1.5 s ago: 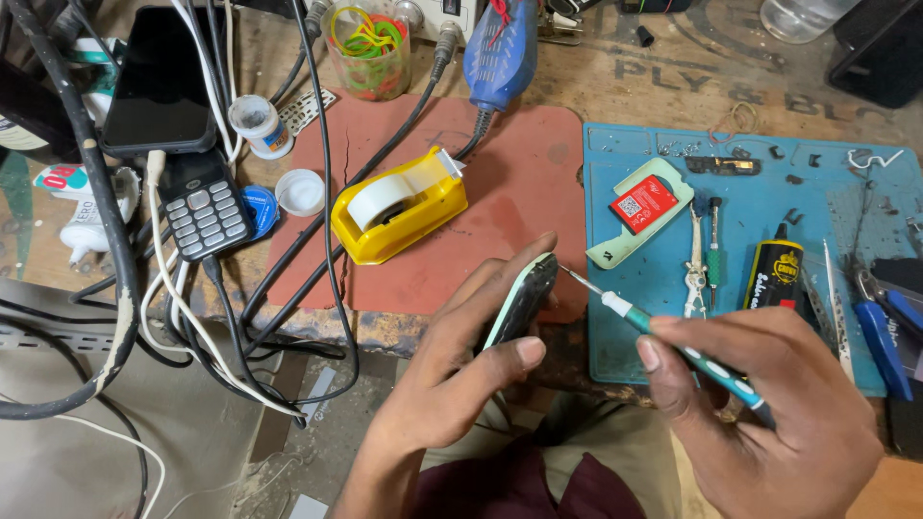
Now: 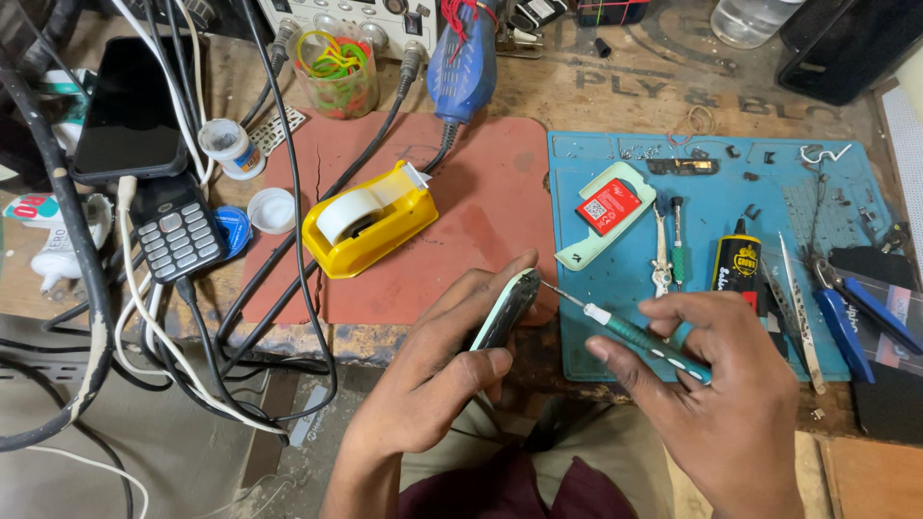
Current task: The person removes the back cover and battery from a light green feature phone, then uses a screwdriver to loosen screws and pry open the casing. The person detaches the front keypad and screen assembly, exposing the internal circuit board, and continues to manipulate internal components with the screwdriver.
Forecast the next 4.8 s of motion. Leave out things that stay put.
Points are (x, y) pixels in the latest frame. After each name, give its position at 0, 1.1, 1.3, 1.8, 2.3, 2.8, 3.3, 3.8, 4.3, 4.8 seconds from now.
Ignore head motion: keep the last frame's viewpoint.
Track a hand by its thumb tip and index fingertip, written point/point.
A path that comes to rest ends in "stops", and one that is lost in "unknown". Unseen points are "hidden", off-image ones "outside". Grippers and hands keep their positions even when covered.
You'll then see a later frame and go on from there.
black feature phone body: (506, 314) (484, 330) (515, 318) (550, 294) (533, 320) (540, 308) (487, 346) (456, 335) (413, 321) (430, 331)
green and white screwdriver: (632, 334) (636, 323) (638, 325) (727, 337) (678, 349) (667, 337) (613, 331) (605, 319) (607, 316) (592, 316)
light green front cover with keypad: (493, 311) hidden hidden hidden hidden (537, 301) (473, 333) (445, 319) (428, 315) (412, 311)
left hand: (498, 364)/(530, 262) (478, 327)/(538, 273) (504, 300)/(574, 271) (545, 246)/(615, 244) (524, 326)/(575, 246) (527, 340)/(572, 242) (480, 336)/(510, 248) (450, 328)/(464, 250) (400, 318)/(403, 238) (431, 318)/(433, 243)
right hand: (608, 342)/(644, 312) (610, 326)/(629, 301) (615, 326)/(631, 300) (699, 333)/(733, 308) (664, 336)/(675, 317) (636, 332)/(665, 302) (589, 333)/(624, 312) (591, 323)/(619, 303) (578, 329)/(625, 295) (585, 330)/(614, 297)

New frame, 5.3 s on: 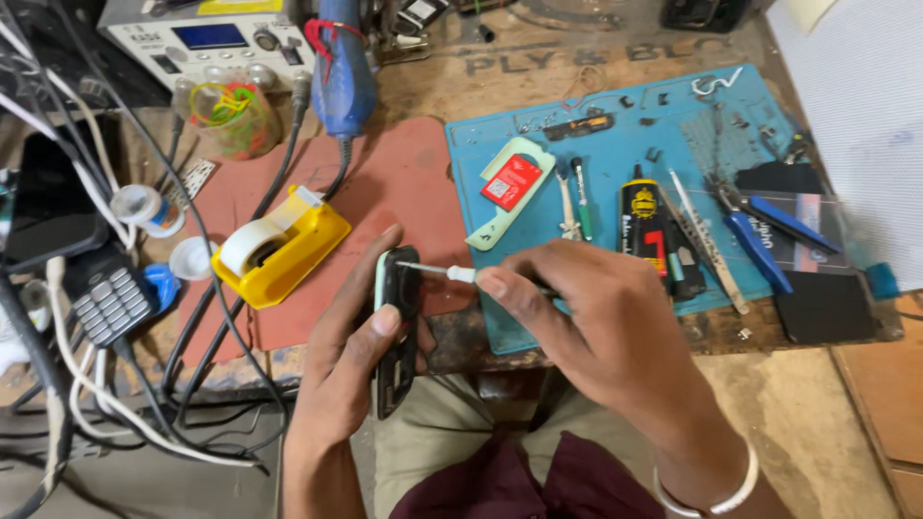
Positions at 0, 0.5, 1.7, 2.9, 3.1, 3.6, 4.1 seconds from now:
black feature phone body: (395, 332) (381, 345) (383, 328) (395, 293) (365, 304) (376, 306) (380, 303)
green and white screwdriver: (487, 278) (491, 292) (542, 257) (590, 241) (540, 273) (507, 203) (762, 130)
light green front cover with keypad: (379, 320) (367, 336) hidden hidden hidden hidden hidden
left hand: (393, 314)/(395, 236) (373, 325)/(378, 252) (350, 282)/(411, 220) (362, 245)/(416, 192) (320, 260)/(369, 193) (329, 259)/(373, 197) (346, 260)/(371, 190)
right hand: (480, 297)/(507, 266) (471, 310)/(507, 279) (521, 268)/(539, 242) (559, 259)/(590, 251) (514, 290)/(545, 269) (500, 228)/(528, 221) (764, 129)/(784, 137)

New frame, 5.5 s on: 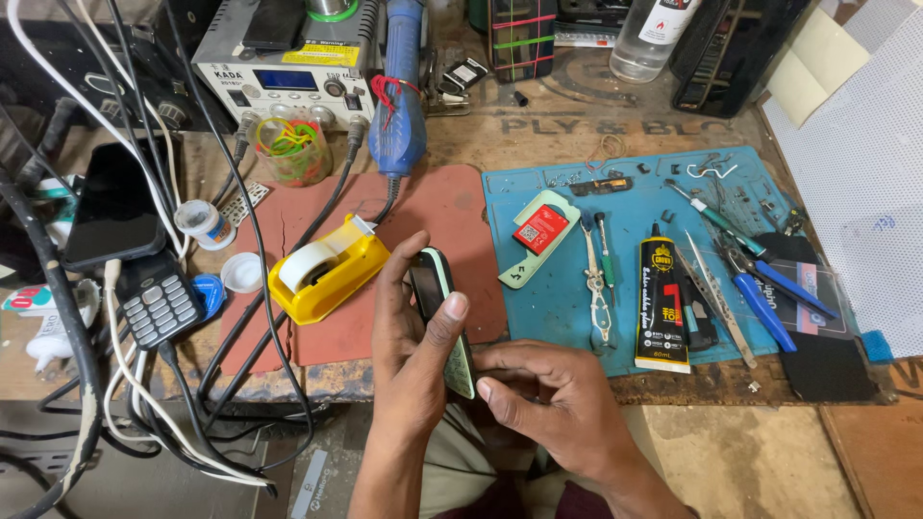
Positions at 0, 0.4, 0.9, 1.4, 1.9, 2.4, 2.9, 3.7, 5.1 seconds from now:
black feature phone body: (438, 324) (441, 325) (454, 323) (487, 321) (520, 353) (501, 354) (503, 346) (519, 320) (523, 302)
light green front cover with keypad: (448, 326) (451, 326) (463, 324) (494, 318) (520, 348) (501, 350) (505, 343) (522, 316) (528, 296)
left hand: (464, 302)/(423, 240) (470, 303)/(431, 240) (492, 309)/(467, 246) (512, 349)/(507, 261) (517, 392)/(532, 273) (491, 388)/(537, 284) (503, 381)/(543, 273) (525, 358)/(544, 241) (485, 295)/(489, 242)
right hand: (488, 390)/(475, 364) (481, 387)/(473, 345) (477, 375)/(497, 299) (530, 291)/(530, 254) (568, 344)/(531, 300) (549, 346)/(515, 313) (554, 341)/(518, 295) (556, 329)/(540, 276) (561, 342)/(547, 285)

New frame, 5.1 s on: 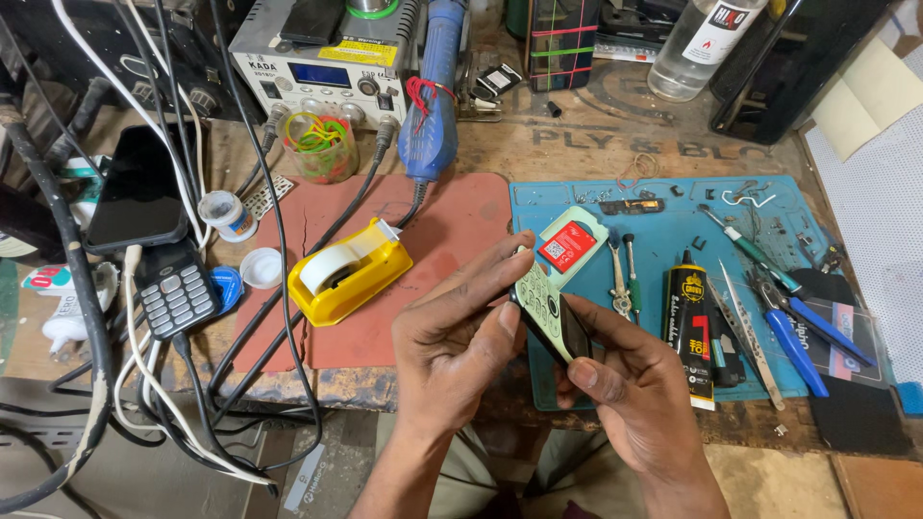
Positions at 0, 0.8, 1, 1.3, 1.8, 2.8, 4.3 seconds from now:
black feature phone body: (545, 323) (566, 352) (562, 358) (545, 307) (487, 268) (497, 301) (465, 337)
light green front cover with keypad: (551, 317) (569, 348) (564, 356) (546, 312) (494, 271) (505, 303) (475, 338)
left hand: (509, 315)/(517, 260) (515, 331)/(536, 301) (505, 331)/(527, 313) (466, 317)/(494, 304) (454, 333)/(464, 292) (478, 345)/(492, 284) (461, 258)/(478, 251)
right hand: (582, 368)/(569, 305) (544, 396)/(573, 308) (532, 399)/(570, 312) (520, 357)/(551, 268) (469, 376)/(535, 207) (476, 393)/(528, 225) (452, 426)/(498, 257)

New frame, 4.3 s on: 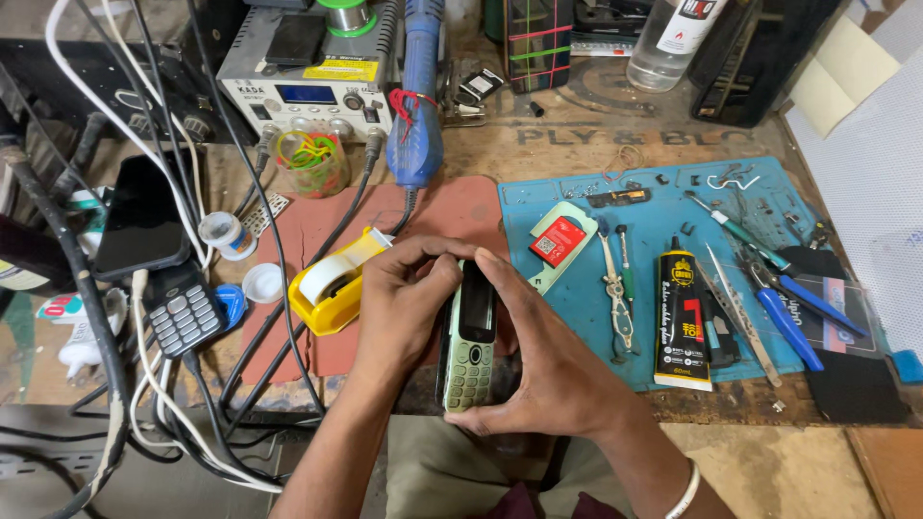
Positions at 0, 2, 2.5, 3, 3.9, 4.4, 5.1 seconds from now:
black feature phone body: (464, 336) (452, 301) (446, 301) (437, 301) stops
light green front cover with keypad: (473, 336) (565, 221) stops
left hand: (456, 260)/(471, 252) (412, 260)/(442, 224) (405, 263)/(431, 225) (395, 260)/(424, 222) (403, 260)/(421, 220) stops

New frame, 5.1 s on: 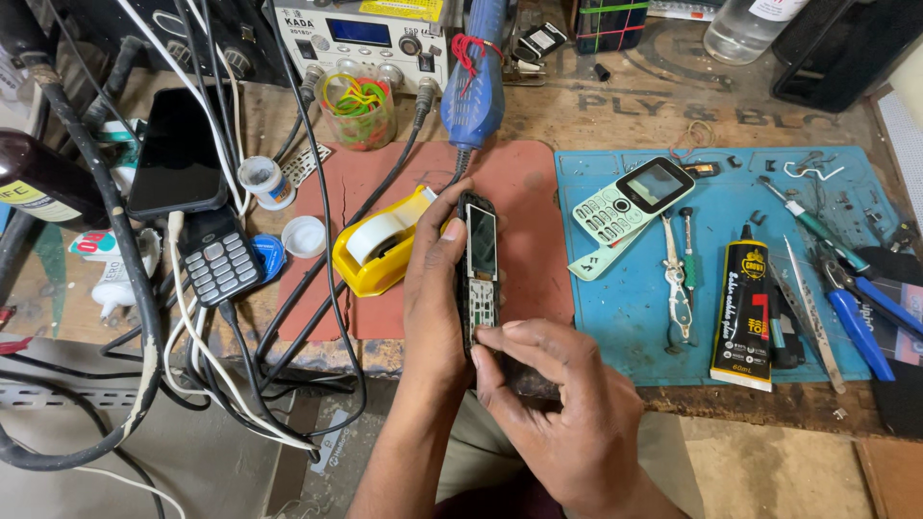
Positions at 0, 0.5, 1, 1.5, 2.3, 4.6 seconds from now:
black feature phone body: (480, 277) (481, 280) (476, 281) (477, 281) (476, 287) (458, 290)
white keypad dome sheet: (482, 308) (484, 314) (519, 311) (520, 312) (504, 317) hidden
left hand: (453, 227)/(469, 184) (457, 230)/(471, 183) (441, 228)/(469, 184) (446, 231)/(466, 186) (444, 242)/(456, 191) (403, 247)/(433, 187)
right hand: (480, 353)/(524, 323) (491, 348)/(542, 302) (547, 325)/(591, 278) (554, 329)/(605, 288) (547, 317)/(558, 283) (919, 331)/outside

